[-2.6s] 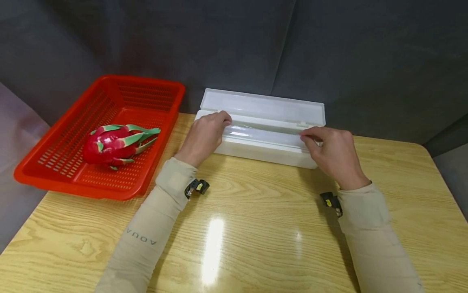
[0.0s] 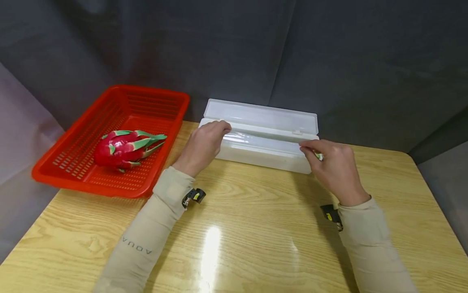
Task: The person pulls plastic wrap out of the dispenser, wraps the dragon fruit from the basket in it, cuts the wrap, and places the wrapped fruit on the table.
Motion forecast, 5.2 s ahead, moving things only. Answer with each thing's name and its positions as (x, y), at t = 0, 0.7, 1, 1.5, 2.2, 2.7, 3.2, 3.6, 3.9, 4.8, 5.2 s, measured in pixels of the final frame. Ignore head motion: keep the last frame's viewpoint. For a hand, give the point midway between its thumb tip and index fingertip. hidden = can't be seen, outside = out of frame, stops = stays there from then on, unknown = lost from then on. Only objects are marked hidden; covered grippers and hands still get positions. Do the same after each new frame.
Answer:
clear plastic wrap sheet: (263, 140) (263, 143) (263, 144) (262, 147) (259, 154) (258, 157) (259, 161) (258, 162) (258, 163) stops
left hand: (234, 131) (234, 133) (233, 135) (232, 139) (230, 149) (229, 154) (229, 161) (227, 165) (226, 166) stops
right hand: (307, 146) (308, 151) (308, 153) (308, 160) (304, 176) (303, 182) (303, 187) (304, 190) (305, 191) (308, 194) (310, 193)

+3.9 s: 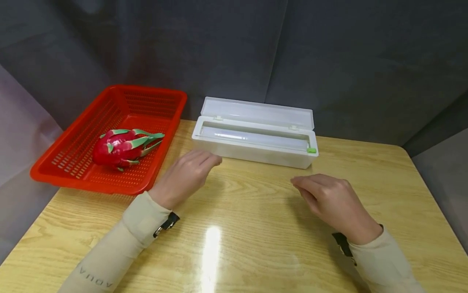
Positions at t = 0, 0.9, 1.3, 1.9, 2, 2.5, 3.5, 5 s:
clear plastic wrap sheet: (255, 158) (255, 159) (255, 160) (256, 161) (257, 161) (257, 162) (257, 164) (259, 167)
left hand: (224, 162) (223, 163) (223, 165) (223, 167) (223, 167) (221, 169) (219, 172) (218, 176)
right hand: (302, 184) (304, 187) (306, 186) (309, 188) (310, 188) (311, 190) (315, 197) (323, 206)

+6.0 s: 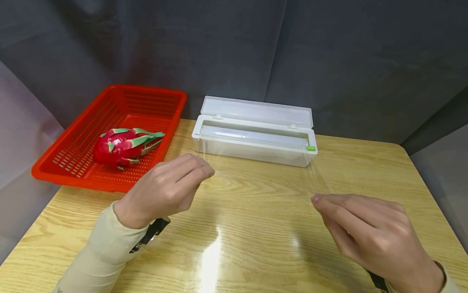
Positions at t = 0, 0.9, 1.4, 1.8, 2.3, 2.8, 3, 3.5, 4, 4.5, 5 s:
clear plastic wrap sheet: (259, 166) (259, 166) (258, 167) (257, 169) (256, 173) (256, 176) (256, 178) (254, 182) (252, 186) (249, 189) (249, 190)
left hand: (217, 174) (217, 171) (213, 173) (211, 178) (212, 186) (210, 191) (210, 195) (209, 206) (208, 213) (210, 219) (211, 222)
right hand: (323, 208) (325, 207) (326, 211) (326, 215) (324, 223) (321, 230) (320, 233) (310, 239) (305, 242) (298, 247) (295, 249)

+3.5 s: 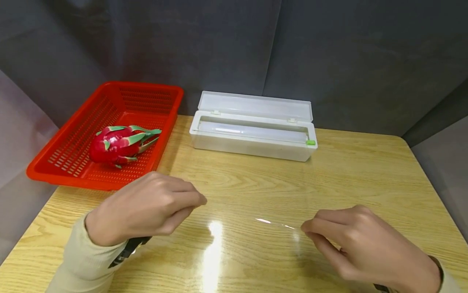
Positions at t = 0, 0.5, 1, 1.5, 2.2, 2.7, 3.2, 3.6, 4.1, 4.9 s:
clear plastic wrap sheet: (253, 179) (251, 183) (248, 186) stops
left hand: (207, 204) (207, 211) (209, 217) (210, 219) (213, 219) (212, 218) (208, 215) (204, 215) (212, 225) (213, 227)
right hand: (310, 236) (305, 239) (298, 243) (295, 245) (293, 245) (292, 245) (293, 239) (295, 238) (294, 247) (292, 254)

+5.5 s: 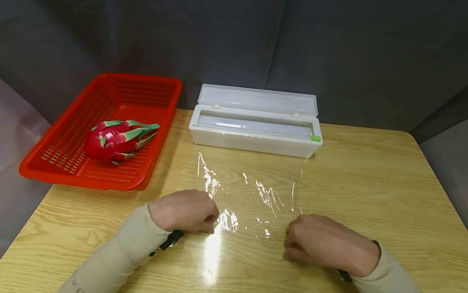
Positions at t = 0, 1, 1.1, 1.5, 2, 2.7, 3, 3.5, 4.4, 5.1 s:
left hand: (215, 225) (227, 206) (230, 201) (243, 189) (254, 167) (261, 148) (262, 141) (265, 136) (277, 132) (291, 134)
right hand: (296, 256) (296, 215) (299, 208) (318, 173) (336, 155) (333, 145) (330, 143) (326, 140) (319, 142) (319, 141)

